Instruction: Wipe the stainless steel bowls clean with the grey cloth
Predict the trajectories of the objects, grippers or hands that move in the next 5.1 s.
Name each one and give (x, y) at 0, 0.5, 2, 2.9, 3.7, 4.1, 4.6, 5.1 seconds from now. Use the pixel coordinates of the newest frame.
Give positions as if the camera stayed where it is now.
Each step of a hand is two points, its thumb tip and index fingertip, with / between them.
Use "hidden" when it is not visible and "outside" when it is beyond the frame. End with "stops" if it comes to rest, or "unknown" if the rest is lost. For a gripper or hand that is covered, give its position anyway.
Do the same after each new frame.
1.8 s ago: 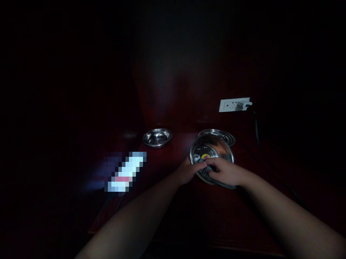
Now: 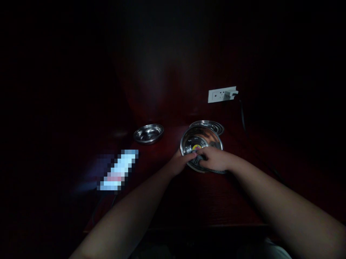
left hand: (197, 155)/(198, 148) (197, 154)/(197, 146) (197, 154)/(197, 144) (198, 154)/(197, 144) (197, 154)/(197, 143) (197, 154)/(196, 142) stops

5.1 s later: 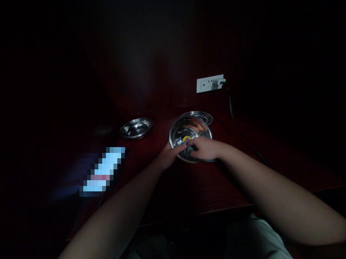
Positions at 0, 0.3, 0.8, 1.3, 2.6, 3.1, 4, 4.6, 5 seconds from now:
steel bowl with yellow sticker: (191, 140) (191, 140) (191, 142) (191, 140) (180, 140) (183, 139) (189, 136) stops
grey cloth: (190, 151) (189, 151) (190, 152) (190, 152) (177, 147) (184, 140) (186, 149) stops
left hand: (187, 146)/(184, 132) (187, 146)/(187, 135) (187, 147)/(186, 137) (186, 148)/(181, 135) (171, 144)/(171, 138) (176, 142)/(173, 137) (182, 140)/(178, 133) stops
right hand: (190, 154)/(191, 154) (191, 154)/(190, 154) (191, 154)/(189, 155) (188, 153)/(186, 153) (181, 152)/(180, 150) (186, 147)/(185, 144) (184, 151)/(184, 151) stops

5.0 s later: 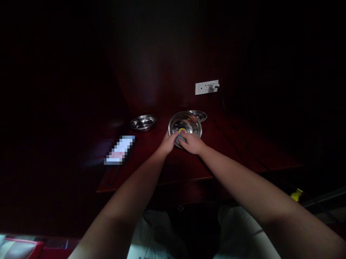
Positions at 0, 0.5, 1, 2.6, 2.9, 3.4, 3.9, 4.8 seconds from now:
grey cloth: (181, 140) (180, 140) (187, 143) (188, 144) (187, 144) (184, 145) (184, 143) (192, 128)
right hand: (179, 141)/(180, 143) (178, 141)/(179, 143) (181, 142)/(181, 145) (181, 144)/(179, 145) (183, 145)/(182, 146) (179, 143)/(178, 146) (180, 143)/(180, 145) (195, 122)/(193, 123)

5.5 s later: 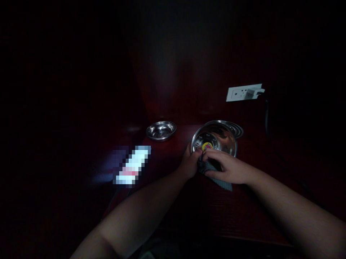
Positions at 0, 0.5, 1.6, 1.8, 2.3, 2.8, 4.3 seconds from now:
steel bowl with yellow sticker: (214, 146) (209, 144) (210, 144) (210, 143) (204, 137) (196, 135) (200, 140)
grey cloth: (213, 169) (210, 163) (210, 167) (209, 167) (205, 158) (205, 152) (222, 147)
left hand: (201, 151)/(202, 145) (199, 146)/(198, 139) (199, 147)/(198, 140) (199, 147)/(198, 141) (193, 145)/(191, 137) (185, 143)/(187, 140) (190, 146)/(192, 143)
right hand: (207, 173)/(204, 165) (212, 175)/(206, 162) (208, 174)/(202, 163) (208, 174)/(201, 162) (208, 169)/(200, 158) (209, 162)/(202, 154) (214, 142)/(214, 137)

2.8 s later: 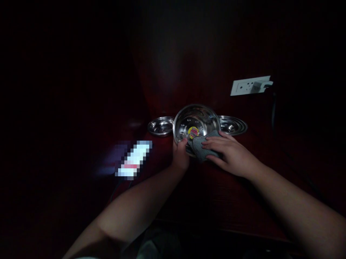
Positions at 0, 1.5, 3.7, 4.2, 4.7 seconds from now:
steel bowl with yellow sticker: (197, 130) (200, 135) (208, 147) (208, 147) hidden
grey cloth: (205, 147) (224, 143) (226, 137) (227, 137) hidden
right hand: (209, 157)/(202, 150) (216, 138)/(216, 133) (219, 141)/(220, 138) (219, 142)/(220, 140) unknown

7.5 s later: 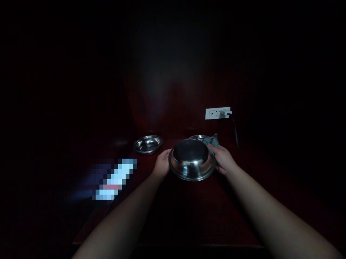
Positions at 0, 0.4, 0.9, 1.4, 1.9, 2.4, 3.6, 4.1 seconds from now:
steel bowl with yellow sticker: (192, 160) (191, 175) (191, 177) (187, 166) (187, 166) (189, 166) (190, 162) (194, 171)
grey cloth: (212, 143) (205, 149) (209, 161) (209, 170) (207, 162) (209, 163) (209, 160) (212, 163)
left hand: (175, 152)/(176, 149) (177, 156)/(179, 158) (176, 154)/(179, 157) (170, 151)/(171, 154) (170, 152)/(171, 153) (175, 153)/(177, 153) (171, 148)/(179, 152) (178, 150)/(183, 157)
right hand: (206, 145)/(206, 145) (200, 151)/(198, 152) (201, 151)/(198, 155) (202, 149)/(195, 153) (203, 153)/(198, 152) (201, 149)/(198, 153) (204, 146)/(201, 151) (201, 148)/(198, 153)

